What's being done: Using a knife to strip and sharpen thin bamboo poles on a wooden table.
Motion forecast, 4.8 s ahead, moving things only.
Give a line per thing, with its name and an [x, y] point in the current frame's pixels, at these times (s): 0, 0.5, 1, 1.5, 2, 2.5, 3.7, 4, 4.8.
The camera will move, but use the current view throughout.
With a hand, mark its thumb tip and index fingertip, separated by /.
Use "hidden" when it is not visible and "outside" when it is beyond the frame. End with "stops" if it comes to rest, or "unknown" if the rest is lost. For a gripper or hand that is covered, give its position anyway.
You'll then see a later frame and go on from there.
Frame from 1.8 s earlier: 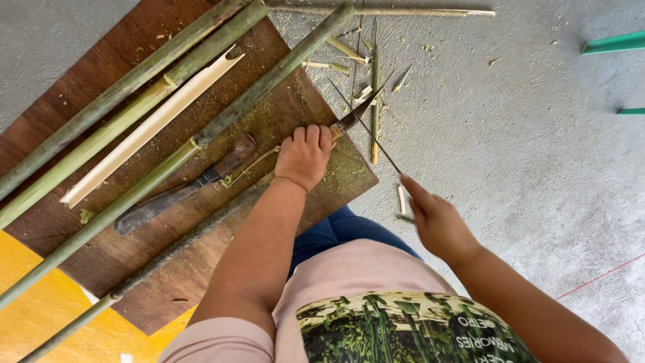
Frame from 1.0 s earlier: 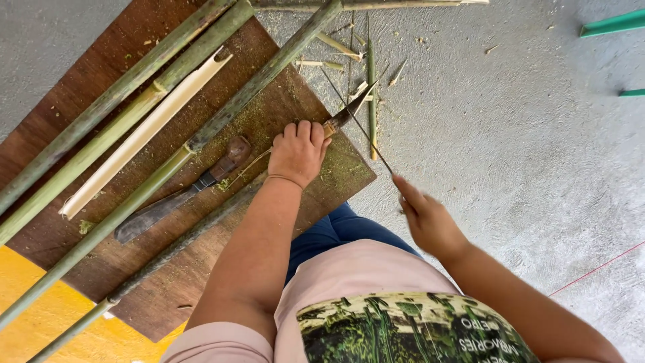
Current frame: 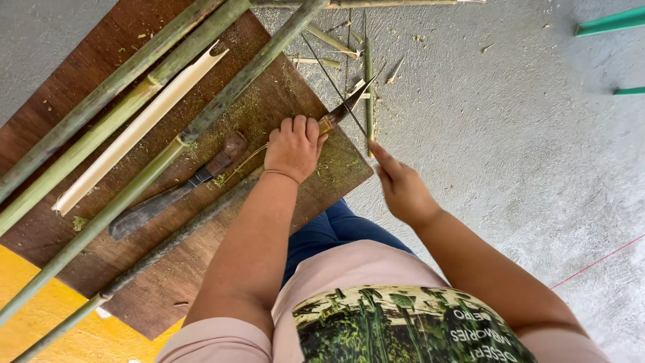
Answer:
hand saw with thin blade: [353, 114] [350, 112] [348, 108] [350, 111] [356, 113] [355, 110] [362, 122] [365, 129] [375, 130]
left hand: [323, 136]/[308, 122] [322, 136]/[306, 122] [321, 134]/[306, 123] [322, 133]/[307, 124] [326, 134]/[311, 124] [327, 134]/[312, 123] [326, 135]/[309, 129] [326, 134]/[309, 129] [331, 138]/[315, 133]
right hand: [378, 170]/[371, 143] [374, 162]/[369, 135] [374, 165]/[368, 138] [378, 159]/[379, 136] [381, 162]/[393, 172] [384, 163]/[394, 169] [390, 172]/[399, 175] [395, 176]/[401, 180] [403, 174]/[410, 180]

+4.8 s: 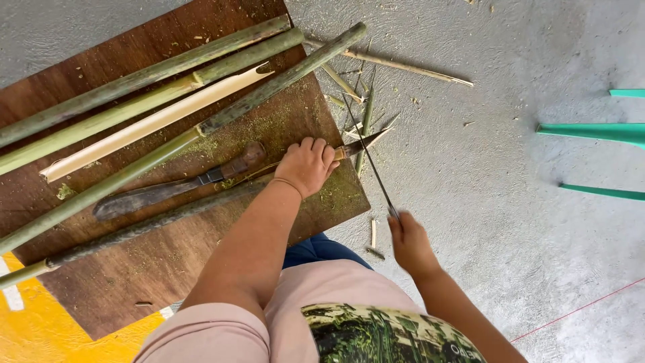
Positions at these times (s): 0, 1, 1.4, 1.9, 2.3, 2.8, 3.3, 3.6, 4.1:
hand saw with thin blade: [375, 169] [367, 144] [374, 155] [385, 171] [406, 214] [406, 217] [393, 196] [369, 144] [377, 165]
right hand: [390, 215]/[393, 223] [377, 189]/[384, 200] [386, 199]/[392, 208] [400, 218]/[404, 228] [420, 262]/[420, 270] [425, 268]/[427, 276] [409, 244]/[413, 250] [382, 187]/[390, 197] [391, 213]/[398, 221]

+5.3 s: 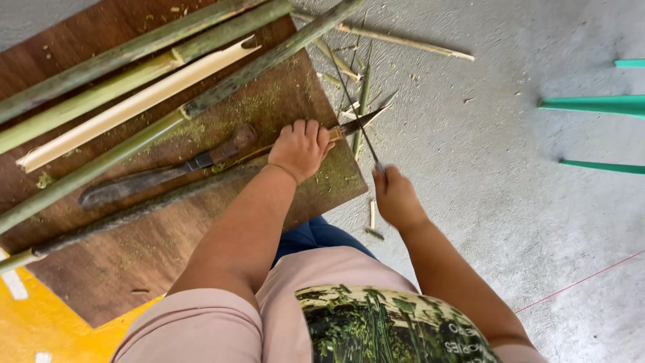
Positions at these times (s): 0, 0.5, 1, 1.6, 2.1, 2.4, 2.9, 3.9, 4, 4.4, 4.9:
hand saw with thin blade: [360, 123] [376, 142] [380, 152] [363, 124] [385, 161] [384, 171] [375, 158] [348, 121] [362, 161] [408, 189] [391, 188]
right hand: [376, 172]/[382, 182] [390, 185]/[397, 194] [396, 197]/[403, 206] [380, 169]/[388, 178] [401, 207]/[407, 217] [402, 221]/[405, 225] [390, 203]/[395, 210] [363, 172]/[371, 185] [378, 204]/[383, 209] [416, 235]/[414, 215] [408, 237]/[413, 213]

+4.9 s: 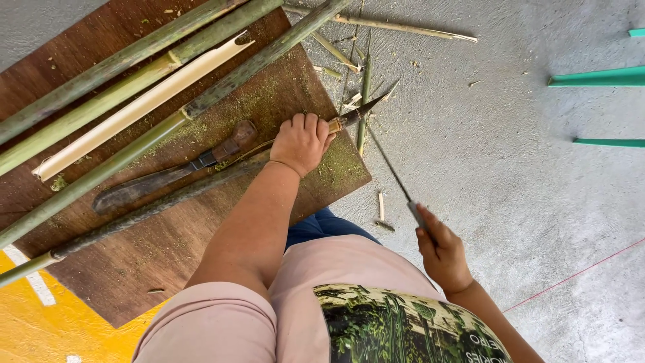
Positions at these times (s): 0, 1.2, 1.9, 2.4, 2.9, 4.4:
hand saw with thin blade: [398, 182] [394, 175] [362, 112] [359, 110] [359, 111] [371, 141]
thin dark bamboo pole with pointed tip: [185, 194] [186, 188] [190, 184] [186, 183] [181, 184] [171, 166]
left hand: [331, 137]/[316, 130] [332, 136]/[314, 129] [331, 132]/[314, 125] [330, 136]/[314, 127] [329, 133]/[314, 124] [328, 124]/[313, 116]
right hand: [419, 230]/[422, 206] [420, 232]/[417, 210] [380, 174]/[379, 151] [374, 165]/[373, 142] [374, 167]/[374, 144] [383, 199]/[386, 177]

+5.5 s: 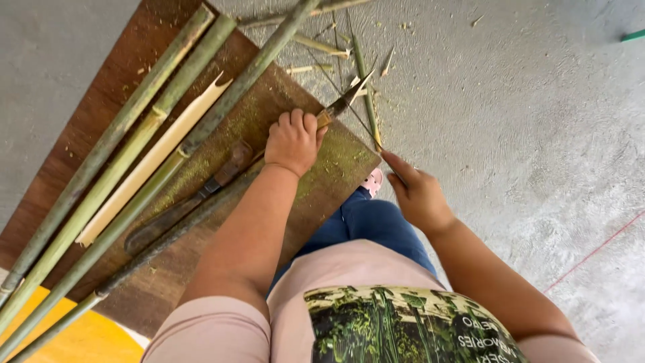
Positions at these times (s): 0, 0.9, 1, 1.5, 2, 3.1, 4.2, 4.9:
hand saw with thin blade: [363, 124] [386, 166] [380, 152] [387, 162] [390, 170] [377, 146] [348, 111] [365, 128]
thin dark bamboo pole with pointed tip: [202, 212] [198, 214] [197, 210] [197, 213] [197, 213] [196, 215] [198, 217] [209, 247]
right hand: [389, 173]/[386, 151] [410, 219]/[407, 196] [406, 206]/[405, 185] [414, 214]/[412, 195] [418, 223]/[415, 201] [406, 196]/[402, 174] [377, 156]/[369, 132] [401, 178]/[394, 156]

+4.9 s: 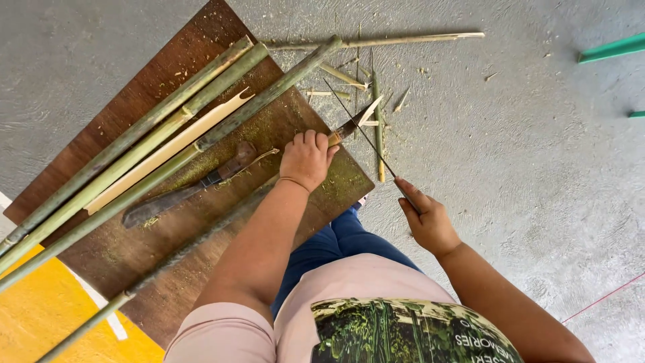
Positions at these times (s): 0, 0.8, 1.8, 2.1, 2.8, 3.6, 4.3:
hand saw with thin blade: [376, 150] [390, 168] [387, 168] [399, 183] [376, 160] [365, 147] [387, 166]
thin dark bamboo pole with pointed tip: [212, 233] [218, 223] [219, 224] [217, 225] [231, 229] [205, 210] [213, 223]
left hand: [334, 147]/[318, 143] [337, 147]/[320, 139] [345, 141]/[326, 131] [340, 143]/[328, 128] [339, 140]/[326, 127] [343, 149]/[330, 138] [345, 136]/[329, 131]
right hand: [400, 203]/[398, 180] [417, 226]/[412, 200] [418, 220]/[414, 196] [429, 236]/[424, 210] [403, 211]/[398, 187] [392, 196]/[387, 173] [414, 216]/[411, 194]

